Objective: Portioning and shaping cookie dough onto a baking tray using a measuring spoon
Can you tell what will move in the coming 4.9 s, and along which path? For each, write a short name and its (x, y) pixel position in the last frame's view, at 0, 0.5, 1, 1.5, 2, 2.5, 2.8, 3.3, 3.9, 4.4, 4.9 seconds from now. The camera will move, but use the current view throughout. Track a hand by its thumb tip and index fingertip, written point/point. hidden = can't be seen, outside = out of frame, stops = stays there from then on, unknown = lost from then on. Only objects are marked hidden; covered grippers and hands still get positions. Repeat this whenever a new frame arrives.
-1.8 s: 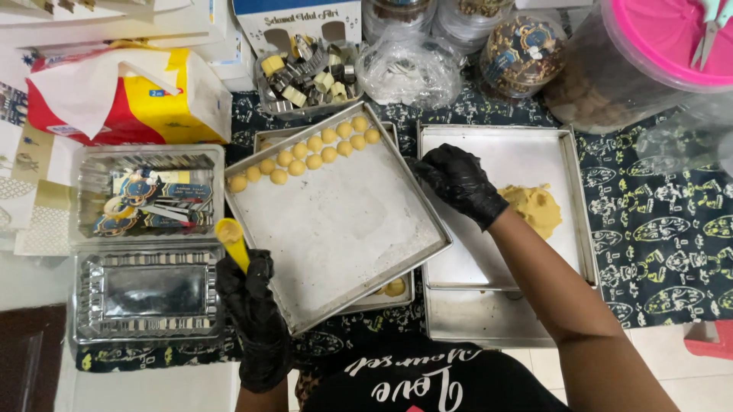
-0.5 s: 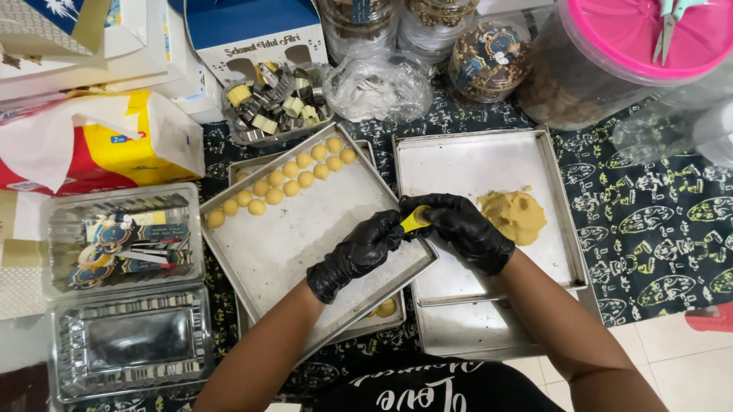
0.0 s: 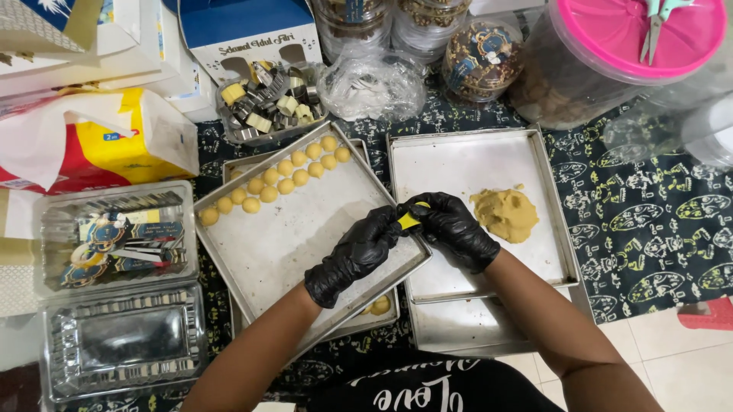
yellow measuring spoon: (409, 219) (425, 205) (421, 206) (428, 203) (425, 206) (426, 202) (429, 201) (427, 203) (429, 203) (429, 202) (426, 211)
left hand: (394, 239)/(401, 217) (419, 215)/(421, 207) (417, 213)/(417, 211) (409, 217)/(413, 207) (408, 221)/(416, 214) (414, 215)/(416, 217) (416, 215)/(417, 217) (416, 216)/(417, 219) (415, 220)/(418, 218) (412, 230)/(415, 223) (407, 229)/(421, 211)
right hand: (404, 209)/(404, 206) (419, 207)/(423, 186) (413, 198)/(416, 189) (415, 213)/(416, 184) (432, 187)/(432, 184) (474, 217)/(487, 180) (477, 217)/(491, 189) (477, 203)/(478, 198) (470, 220)/(473, 198) (486, 182)/(483, 170) (423, 198)/(420, 200)

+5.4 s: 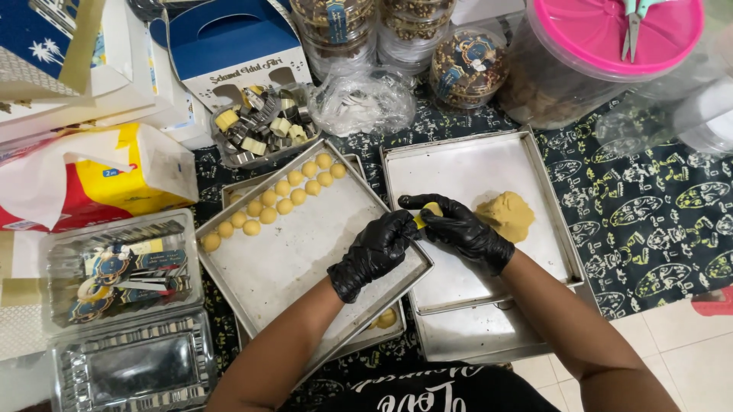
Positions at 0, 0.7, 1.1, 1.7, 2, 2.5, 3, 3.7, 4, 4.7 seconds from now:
yellow measuring spoon: (421, 219) (423, 217) (407, 195) (405, 199) (403, 202) (408, 204) (414, 200) (441, 201) (427, 210) (427, 210)
small cookie dough ball: (432, 211) (429, 214) (410, 189) (407, 193) (406, 195) (411, 197) (422, 197) (471, 191) (449, 209) (242, 239)
left hand: (403, 237)/(410, 230) (403, 236)/(410, 228) (398, 207)/(401, 207) (397, 212)/(396, 205) (400, 215)/(392, 202) (405, 227)/(401, 217) (401, 235)/(404, 210) (431, 209)/(429, 176) (454, 218)/(454, 190) (253, 247)/(237, 229)
right hand: (408, 207)/(400, 199) (419, 213)/(420, 194) (454, 196)/(447, 179) (429, 213)/(430, 196) (424, 216)/(425, 201) (427, 213)/(420, 208) (452, 198)/(436, 211) (482, 205)/(469, 208) (475, 206)/(462, 209) (468, 200)/(458, 205)

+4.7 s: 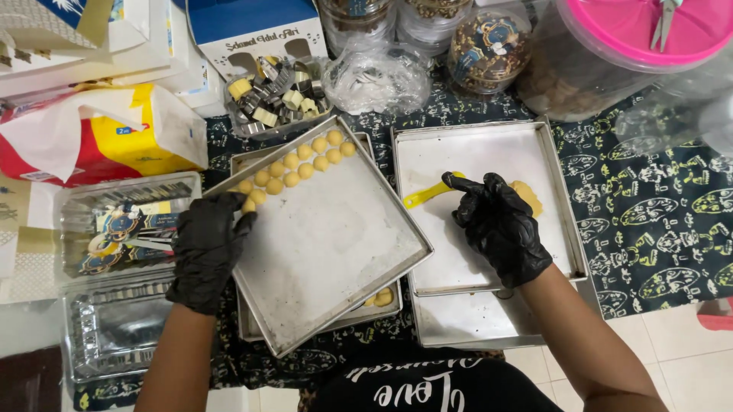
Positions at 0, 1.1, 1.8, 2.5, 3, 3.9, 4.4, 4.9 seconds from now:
yellow measuring spoon: (432, 191) (432, 191) (449, 183) (427, 182) stops
left hand: (259, 215)/(244, 196) (247, 207)/(235, 198) (440, 179)/(439, 157) (411, 199)/(417, 193) (409, 205)/(415, 201) (412, 198)/(415, 186) stops
right hand: (476, 183)/(465, 187) (490, 176)/(487, 176) (504, 198)/(506, 180) (481, 201)/(479, 181) (496, 187)/(489, 184) (442, 196)/(441, 181) (437, 186)/(446, 160) (441, 182)/(444, 165)

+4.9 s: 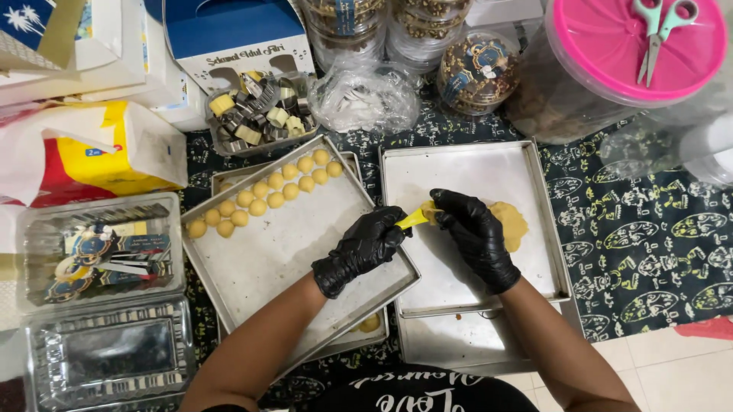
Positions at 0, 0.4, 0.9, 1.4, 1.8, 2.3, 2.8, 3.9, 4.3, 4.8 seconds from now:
left hand: (400, 230)/(402, 214) (399, 229)/(403, 214) (405, 233)/(408, 219) (405, 231)/(403, 212) (394, 209)/(401, 222) (398, 226)/(404, 218) (402, 231)/(405, 215) (401, 234)/(406, 227) stops
right hand: (428, 219)/(431, 203) (412, 222)/(421, 204) (423, 218)/(430, 211) (430, 219)/(428, 212) (488, 216)/(491, 190) (449, 205)/(443, 189) (414, 209)/(411, 199) (449, 205)/(451, 192) (440, 204)/(445, 199) (438, 204)/(444, 196)

